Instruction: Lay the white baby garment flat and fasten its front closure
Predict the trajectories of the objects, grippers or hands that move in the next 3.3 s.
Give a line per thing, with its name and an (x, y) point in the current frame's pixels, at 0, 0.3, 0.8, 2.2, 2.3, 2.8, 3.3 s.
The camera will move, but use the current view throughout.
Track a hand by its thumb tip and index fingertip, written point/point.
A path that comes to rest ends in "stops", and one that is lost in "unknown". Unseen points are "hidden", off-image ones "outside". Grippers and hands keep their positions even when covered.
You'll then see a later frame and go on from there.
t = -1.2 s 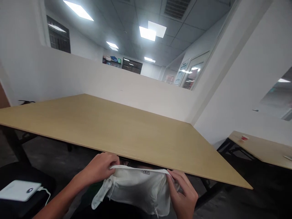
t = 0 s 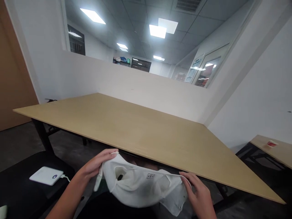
white patterned baby shirt: (142, 187) (143, 169) (146, 138) (148, 134) (150, 134) (149, 135) (148, 133)
right hand: (184, 176)/(181, 174) (185, 167)/(183, 168) (172, 127)/(172, 133) (168, 128)/(168, 130) (168, 128)/(168, 130) (164, 125)/(164, 128) (165, 124)/(161, 124)

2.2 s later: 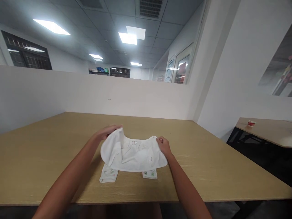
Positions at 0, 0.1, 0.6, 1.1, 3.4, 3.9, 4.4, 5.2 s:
white patterned baby shirt: (134, 156) (136, 156) (135, 157) (132, 157) (135, 150) stops
left hand: (124, 128)/(121, 133) (132, 128)/(130, 134) (120, 141)/(116, 146) (117, 160)/(115, 157) (102, 136)/(100, 135) (101, 143)/(97, 142) (102, 133)/(101, 132) (115, 142)/(113, 138)
right hand: (157, 139)/(158, 142) (157, 139)/(159, 142) (152, 138)/(153, 140) (151, 138)/(148, 138) (171, 146)/(171, 143) (168, 146)/(170, 147) (172, 137)/(174, 136) (157, 141)/(158, 139)

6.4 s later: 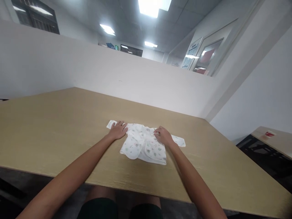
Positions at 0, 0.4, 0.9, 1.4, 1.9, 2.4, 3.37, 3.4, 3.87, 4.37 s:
left hand: (127, 127)/(127, 124) (127, 127)/(127, 123) (127, 128)/(125, 124) (127, 127)/(125, 123) (126, 122)/(125, 121) (122, 127)/(122, 124) (117, 118)/(115, 115) (116, 118)/(115, 115) (111, 116)/(109, 112) (111, 118)/(111, 115)
right hand: (156, 133)/(154, 132) (149, 134)/(149, 134) (152, 150)/(152, 152) (144, 160)/(142, 160) (150, 167)/(152, 170) (174, 141)/(174, 140) (182, 138)/(180, 138) (181, 138)/(180, 138) (181, 138)/(180, 138) (183, 138)/(182, 136)

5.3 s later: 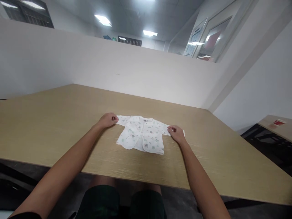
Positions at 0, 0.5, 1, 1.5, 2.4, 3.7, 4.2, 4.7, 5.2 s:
left hand: (117, 121)/(117, 122) (116, 120)/(117, 121) (114, 117)/(115, 118) (122, 122)/(119, 116) (122, 120)/(119, 115) stops
right hand: (169, 129)/(168, 128) (169, 129)/(168, 128) (170, 128)/(169, 128) (168, 129)/(173, 126) (168, 127)/(169, 123) (143, 126)/(143, 125) (143, 125)/(143, 125) (144, 121)/(142, 118) (146, 118)/(146, 117)

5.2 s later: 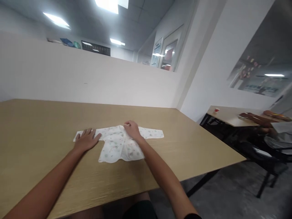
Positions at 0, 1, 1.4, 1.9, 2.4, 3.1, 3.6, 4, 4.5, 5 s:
left hand: (99, 133)/(95, 129) (99, 134)/(96, 129) (99, 134)/(96, 129) (96, 134)/(94, 129) (118, 145)/(115, 142) (122, 155)/(121, 154) (120, 154)/(119, 155) (120, 159)/(119, 160) (103, 135)/(103, 130) (103, 136)/(102, 131)
right hand: (124, 126)/(124, 125) (125, 145)/(123, 146) (126, 144)/(125, 146) (143, 131)/(144, 128) (139, 130)/(137, 128) (129, 139)/(127, 136) (129, 139)/(127, 136) (129, 140)/(126, 135) (129, 159)/(126, 160) (130, 159)/(132, 155)

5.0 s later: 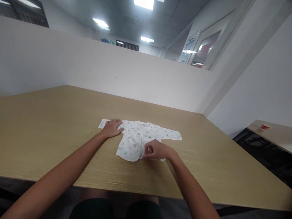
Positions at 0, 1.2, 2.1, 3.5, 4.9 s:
left hand: (123, 127)/(122, 123) (123, 126)/(122, 121) (115, 123)/(114, 119) (139, 138)/(140, 131) (139, 142)/(140, 132)
right hand: (145, 158)/(148, 155) (157, 131)/(158, 127) (168, 133)/(172, 130) (147, 135)/(147, 132) (145, 137)/(146, 129)

